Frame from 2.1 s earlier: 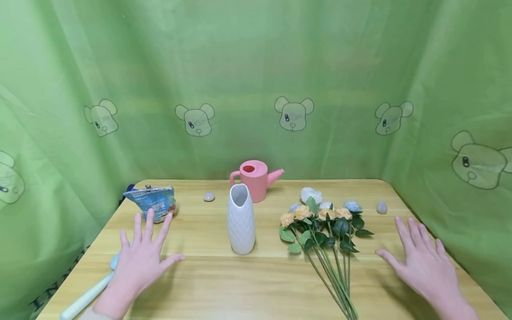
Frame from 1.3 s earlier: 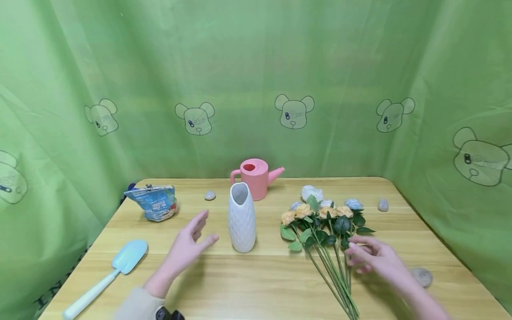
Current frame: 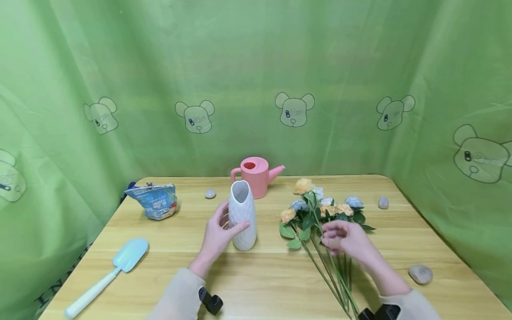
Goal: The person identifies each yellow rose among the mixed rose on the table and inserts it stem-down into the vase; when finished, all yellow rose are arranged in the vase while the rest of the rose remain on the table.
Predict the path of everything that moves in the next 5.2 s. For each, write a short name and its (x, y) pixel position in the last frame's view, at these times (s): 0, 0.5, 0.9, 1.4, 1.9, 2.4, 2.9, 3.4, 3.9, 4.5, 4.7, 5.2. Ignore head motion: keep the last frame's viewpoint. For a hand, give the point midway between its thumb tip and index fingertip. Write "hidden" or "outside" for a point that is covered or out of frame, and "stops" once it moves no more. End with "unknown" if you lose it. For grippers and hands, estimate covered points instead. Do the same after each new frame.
yellow rose: (304, 187) (283, 105) (249, 55) (228, 119) (237, 184) stops
yellow rose: (288, 215) (288, 215) (288, 215) (288, 215) (288, 215) (288, 215) (288, 215) (287, 215) (285, 213) (295, 187) (292, 171) (283, 89)
right hand: (332, 232) (299, 164) (261, 128) (255, 169) (287, 200) (329, 224) (334, 245) (323, 255) (322, 253) (318, 237) (313, 224) (291, 160)

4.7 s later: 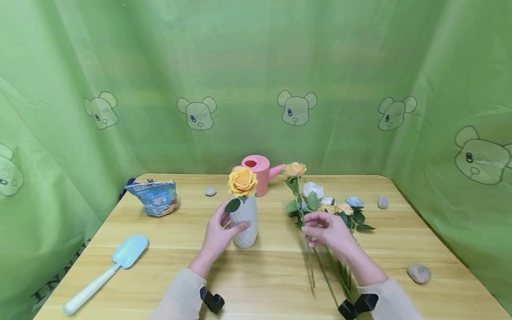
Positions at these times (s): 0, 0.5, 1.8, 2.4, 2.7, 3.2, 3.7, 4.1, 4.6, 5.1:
yellow rose: (294, 170) (289, 87) (226, 158) (228, 162) stops
yellow rose: (326, 209) (326, 209) (326, 209) (326, 209) (326, 209) (326, 209) (326, 209) (327, 210) (328, 194) (326, 173)
right hand: (314, 223) (295, 159) (267, 168) (313, 190) (336, 202) (353, 235) (349, 249) (348, 250) (352, 236) (348, 215)

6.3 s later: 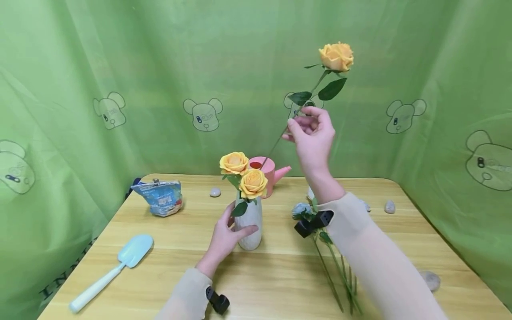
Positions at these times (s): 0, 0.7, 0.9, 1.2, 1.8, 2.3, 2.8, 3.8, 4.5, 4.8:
yellow rose: (336, 58) (279, 101) (269, 110) (256, 147) stops
yellow rose: (351, 213) (351, 213) (351, 213) (351, 213) (351, 213) (351, 213) (351, 213) (349, 213) (359, 202) (370, 173)
right hand: (305, 118) (277, 153) (274, 161) (277, 175) (315, 196) (347, 214) (365, 239) (360, 245) (364, 234) (367, 212)

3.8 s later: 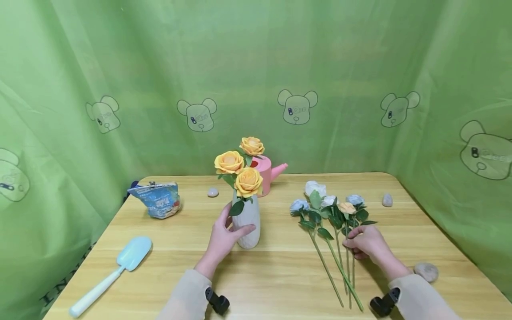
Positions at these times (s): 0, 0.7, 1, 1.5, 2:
yellow rose: (346, 208) (356, 197) (365, 168) (395, 126) (347, 111)
right hand: (358, 239) (362, 228) (364, 207) (356, 161) (309, 150)

